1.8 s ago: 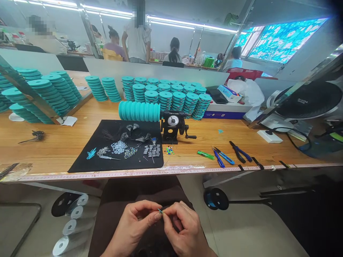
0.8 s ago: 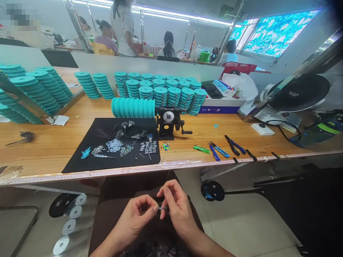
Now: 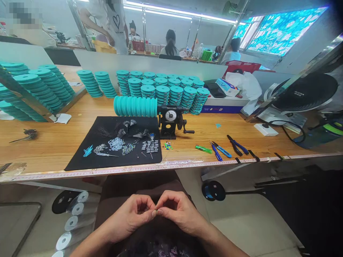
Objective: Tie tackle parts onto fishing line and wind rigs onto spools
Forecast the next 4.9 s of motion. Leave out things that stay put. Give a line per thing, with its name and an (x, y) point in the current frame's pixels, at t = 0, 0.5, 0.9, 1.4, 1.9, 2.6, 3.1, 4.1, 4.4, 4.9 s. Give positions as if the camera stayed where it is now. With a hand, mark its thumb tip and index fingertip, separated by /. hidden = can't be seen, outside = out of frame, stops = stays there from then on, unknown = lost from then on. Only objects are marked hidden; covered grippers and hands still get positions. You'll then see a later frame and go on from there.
fishing line rig with small teal tackle parts: (156, 210) (157, 209) (155, 211) (156, 209) (155, 209) (157, 207) (154, 203) (160, 178) (169, 168) (166, 167)
left hand: (160, 213)/(153, 219) (156, 212)/(155, 216) (156, 213)/(153, 217) (156, 211)/(156, 217) (155, 211)/(158, 214) (158, 205)/(160, 210) (157, 202)/(152, 208) (162, 179)/(156, 185) (172, 167)/(167, 172) (168, 165)/(163, 172)
right hand: (156, 210)/(156, 210) (160, 209)/(157, 209) (158, 210)/(157, 212) (157, 211)/(157, 211) (157, 212)/(157, 210) (163, 210)/(160, 210) (159, 205)/(157, 206) (181, 176)/(180, 176) (170, 187)/(166, 190) (174, 170)/(170, 165)

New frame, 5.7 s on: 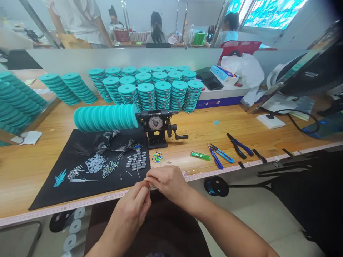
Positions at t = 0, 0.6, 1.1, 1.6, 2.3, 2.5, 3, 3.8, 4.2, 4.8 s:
fishing line rig with small teal tackle parts: (150, 184) (151, 194) (154, 195) (153, 185) (160, 199) (157, 194) (160, 194) (160, 200) (161, 201) (160, 185)
left hand: (148, 196)/(154, 198) (153, 195)/(148, 203) (152, 198)/(152, 205) (150, 196)/(158, 196) (157, 199)/(158, 205) (152, 199)/(159, 201) (156, 196)/(158, 203) (156, 201)/(157, 208) (155, 202)/(158, 207) (156, 200)/(164, 203)
right hand: (147, 178)/(149, 181) (148, 207)/(146, 205) (157, 211)/(155, 218) (151, 180)/(150, 183) (161, 208)/(158, 211) (165, 199)/(157, 200) (157, 178)/(158, 181) (173, 197)/(169, 205) (167, 210)/(159, 210) (153, 184)/(153, 186)

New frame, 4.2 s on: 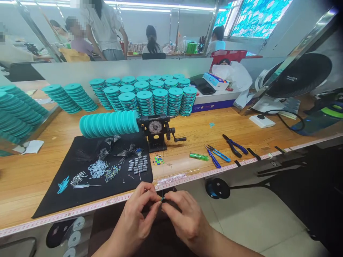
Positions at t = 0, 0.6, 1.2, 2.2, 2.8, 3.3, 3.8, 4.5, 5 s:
fishing line rig with small teal tackle parts: (163, 200) (162, 185) (164, 201) (160, 199) (156, 190) (158, 200) (154, 191) (159, 199) (155, 190)
left hand: (158, 201)/(161, 205) (159, 199)/(167, 201) (159, 202)/(162, 206) (159, 201)/(158, 207) (150, 199)/(161, 199) (157, 201)/(154, 208) (150, 199)/(156, 202) (158, 204)/(156, 208) unknown
right hand: (169, 208)/(161, 209) (155, 185)/(155, 186) (168, 207)/(163, 210) (162, 205)/(164, 205) (153, 186)/(153, 188) (161, 200)/(163, 202) (156, 189)/(155, 191) (162, 214)/(161, 213) (152, 186)/(151, 190)

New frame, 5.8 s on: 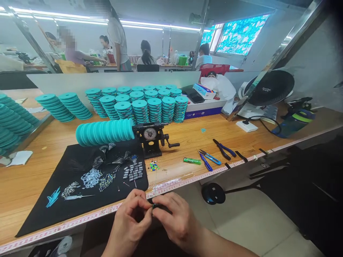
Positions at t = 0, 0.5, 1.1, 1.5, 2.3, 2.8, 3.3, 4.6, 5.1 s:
fishing line rig with small teal tackle parts: (154, 206) (150, 198) (153, 206) (153, 203) (153, 202) (152, 205) (151, 219) (151, 242) outside
left hand: (151, 207)/(149, 214) (150, 206)/(154, 210) (156, 208)/(150, 216) (152, 206)/(150, 217) (154, 207)/(154, 209) (151, 207)/(151, 212) (150, 224)/(148, 234) (154, 239)/(146, 248) outside
right hand: (160, 213)/(152, 215) (149, 191)/(148, 194) (154, 217)/(154, 220) (156, 207)/(157, 209) (154, 214)/(154, 221) (154, 216)/(155, 223) (150, 243)/(155, 237) (148, 242)/(152, 241) outside

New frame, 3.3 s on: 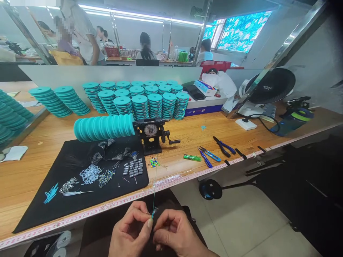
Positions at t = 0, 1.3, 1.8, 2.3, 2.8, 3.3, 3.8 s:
fishing line rig with small teal tackle parts: (153, 214) (152, 236) (145, 256) outside (149, 251) (146, 244) (148, 239)
needle tool with clear handle: (73, 193) (73, 193) (73, 193) (73, 193) (73, 193) (103, 214) (143, 241)
left hand: (152, 219)/(149, 229) (156, 233)/(148, 243) outside outside (123, 228)/(125, 231) (86, 195)/(88, 198) (142, 249)/(149, 233)
right hand: (152, 238)/(156, 232) (150, 236)/(154, 236) outside outside (150, 249)/(156, 256) (147, 240)/(154, 246) (149, 237)/(154, 246)

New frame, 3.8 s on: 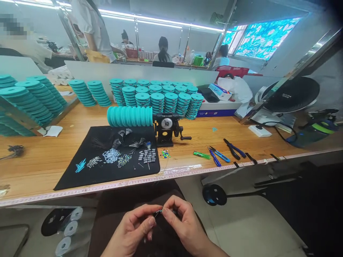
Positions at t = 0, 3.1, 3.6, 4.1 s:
light blue handled cutters: (221, 155) (185, 190) (219, 153) hidden
dark blue handled pliers: (234, 149) (234, 149) (235, 148) (221, 159)
right hand: (163, 209)/(165, 218) (188, 189)/(184, 199) (227, 147)/(229, 147) (217, 157)/(215, 161)

